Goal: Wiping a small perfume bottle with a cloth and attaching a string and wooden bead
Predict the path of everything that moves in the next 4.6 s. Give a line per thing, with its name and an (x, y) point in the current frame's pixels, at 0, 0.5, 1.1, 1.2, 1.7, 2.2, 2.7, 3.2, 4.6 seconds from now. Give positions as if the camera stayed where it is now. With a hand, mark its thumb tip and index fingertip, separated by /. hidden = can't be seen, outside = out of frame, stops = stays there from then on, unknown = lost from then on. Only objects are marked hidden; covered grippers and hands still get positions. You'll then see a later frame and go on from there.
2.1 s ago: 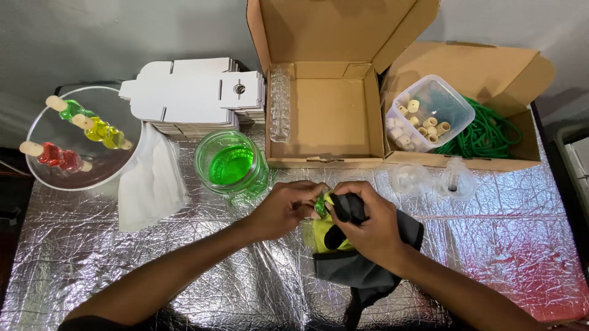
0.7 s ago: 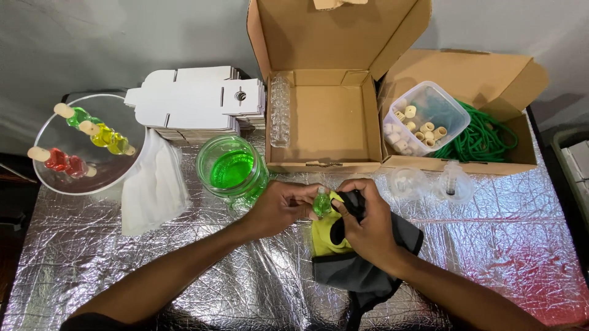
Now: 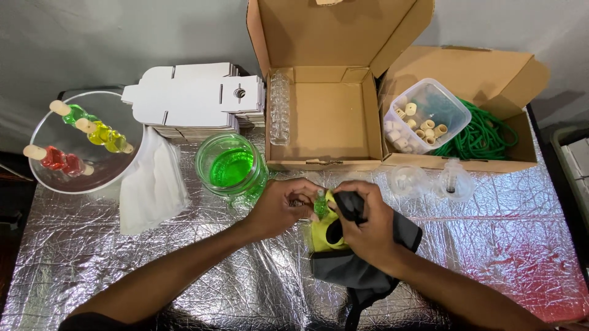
small glass bottle of green perfume: (320, 206) (319, 200) (319, 197) (318, 198) (320, 201) (324, 210) (320, 210) (313, 196) (320, 197)
left hand: (322, 216)/(323, 194) (319, 216)/(319, 194) (317, 210)/(319, 187) (314, 209)/(317, 186) (317, 212)/(321, 192) (321, 219)/(325, 202) (320, 221)/(322, 203) (310, 212)/(317, 193) (317, 204)/(331, 184)
right hand: (331, 203)/(343, 190) (326, 211)/(327, 203) (322, 214)/(318, 210) (326, 214)/(320, 211) (334, 202)/(338, 199) (334, 202)/(341, 200) (328, 207)/(328, 204) (336, 216)/(316, 207) (347, 189)/(362, 177)

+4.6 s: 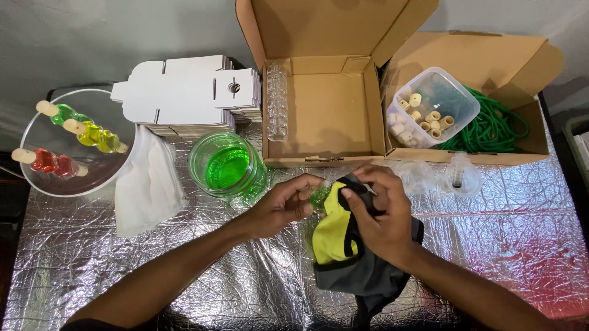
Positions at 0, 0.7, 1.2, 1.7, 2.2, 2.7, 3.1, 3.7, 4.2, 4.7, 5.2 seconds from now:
small glass bottle of green perfume: (319, 197) (312, 182) (317, 197) (318, 191) (322, 201) (320, 197) (323, 207) (320, 201) (321, 201) (325, 205) (319, 208)
grey and yellow cloth: (359, 246) (360, 251) (359, 241) (359, 244) (360, 254) (361, 257) (361, 255) (364, 253) (364, 258) stops
left hand: (316, 205)/(332, 183) (305, 191)/(313, 173) (311, 205)/(320, 180) (314, 209)/(321, 177) (321, 211)/(328, 179) (319, 211)/(327, 181) (321, 216)/(329, 184) (318, 209)/(325, 178) (319, 211)/(325, 178) (321, 218)/(327, 186) (321, 227)/(325, 190)
right hand: (348, 189)/(363, 177) (325, 213)/(327, 188) (356, 198)/(343, 177) (333, 214)/(331, 189) (329, 205)/(333, 191) (320, 211)/(318, 199) (332, 203)/(333, 191) (330, 205)/(329, 192) (332, 205)/(330, 191) (338, 196)/(339, 182) (331, 221)/(330, 202)

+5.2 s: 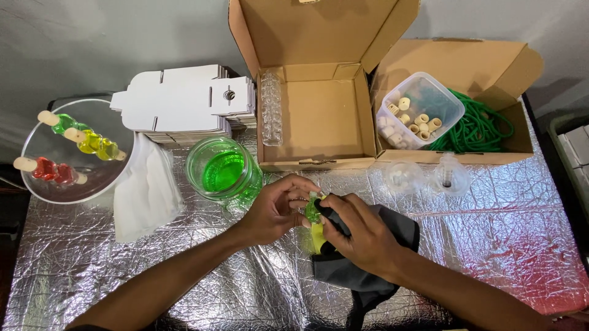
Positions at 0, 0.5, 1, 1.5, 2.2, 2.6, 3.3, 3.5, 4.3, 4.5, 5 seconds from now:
left hand: (314, 226)/(318, 191) (310, 219)/(314, 187) (308, 219)/(318, 190) (306, 218)/(320, 186) (312, 221)/(321, 191) (312, 216)/(316, 185) stops
right hand: (324, 220)/(323, 202) (340, 211)/(338, 200) (331, 228)/(322, 222) (337, 215)/(326, 209) (331, 224)/(319, 221) (330, 221)/(322, 213) (333, 207)/(327, 195) (331, 222)/(323, 213) (334, 209)/(328, 198) (333, 226)/(321, 214) (331, 218)/(320, 212)

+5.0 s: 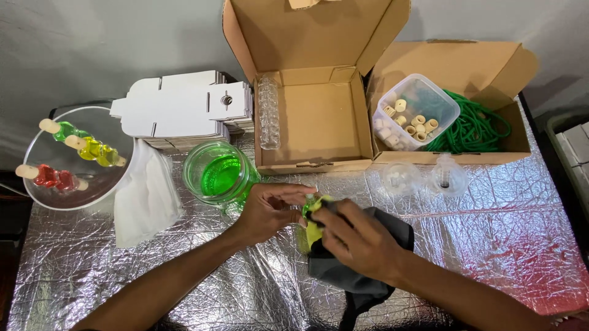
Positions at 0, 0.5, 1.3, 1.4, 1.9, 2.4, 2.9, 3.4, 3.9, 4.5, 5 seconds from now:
right hand: (328, 221)/(317, 215) (337, 219)/(327, 210) (330, 212)/(322, 201) (324, 220)/(319, 215) (322, 223)/(312, 216) (315, 229)/(313, 218) (330, 208)/(320, 195) (319, 229)/(312, 217) (331, 210)/(322, 200) (321, 224)/(318, 214) (337, 205)/(331, 194)

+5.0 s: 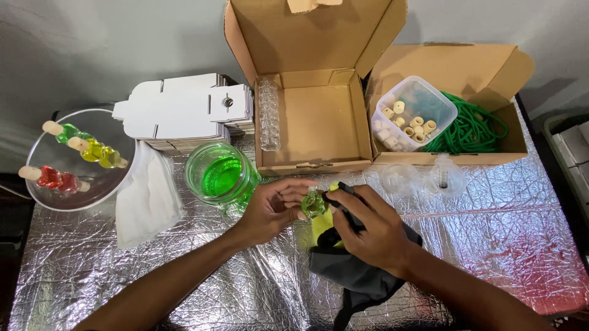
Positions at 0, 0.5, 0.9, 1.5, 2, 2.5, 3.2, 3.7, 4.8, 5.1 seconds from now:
left hand: (311, 216)/(315, 184) (307, 217)/(317, 189) (309, 216)/(316, 187) (306, 211)/(311, 182) (309, 217)/(311, 188) (307, 212)/(310, 182) (312, 212)/(311, 181) (309, 212)/(307, 174) (307, 218)/(309, 185) (311, 217)/(306, 185)
right hand: (337, 205)/(331, 194) (322, 221)/(317, 208) (327, 215)/(320, 202) (323, 230)/(312, 223) (332, 207)/(324, 195) (317, 226)/(305, 219) (318, 210)/(316, 189) (322, 211)/(326, 193) (332, 219)/(315, 213) (337, 217)/(316, 213)

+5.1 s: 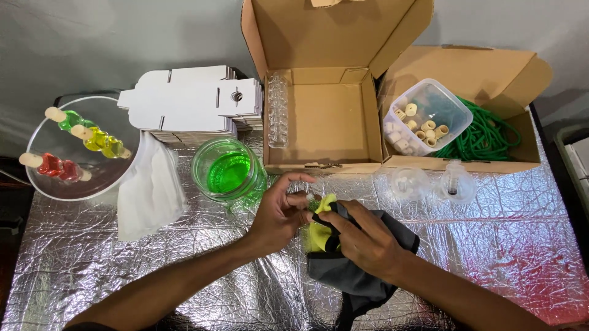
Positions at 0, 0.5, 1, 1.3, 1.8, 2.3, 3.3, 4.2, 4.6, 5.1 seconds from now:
left hand: (319, 218)/(315, 185) (319, 214)/(312, 183) (315, 208)/(309, 181) (323, 211)/(321, 192) (322, 213)/(322, 196) (314, 211)/(319, 199) (318, 212)/(318, 200) (315, 211)/(316, 193) (315, 212)/(310, 193) (309, 205)/(310, 186)
right hand: (346, 220)/(325, 215) (342, 216)/(331, 221) (345, 230)/(324, 220) (348, 209)/(344, 203) (331, 205)/(325, 199) (323, 227)/(317, 214) (330, 220)/(321, 200) (337, 237)/(321, 222) (328, 213)/(321, 195) (322, 232)/(320, 228)

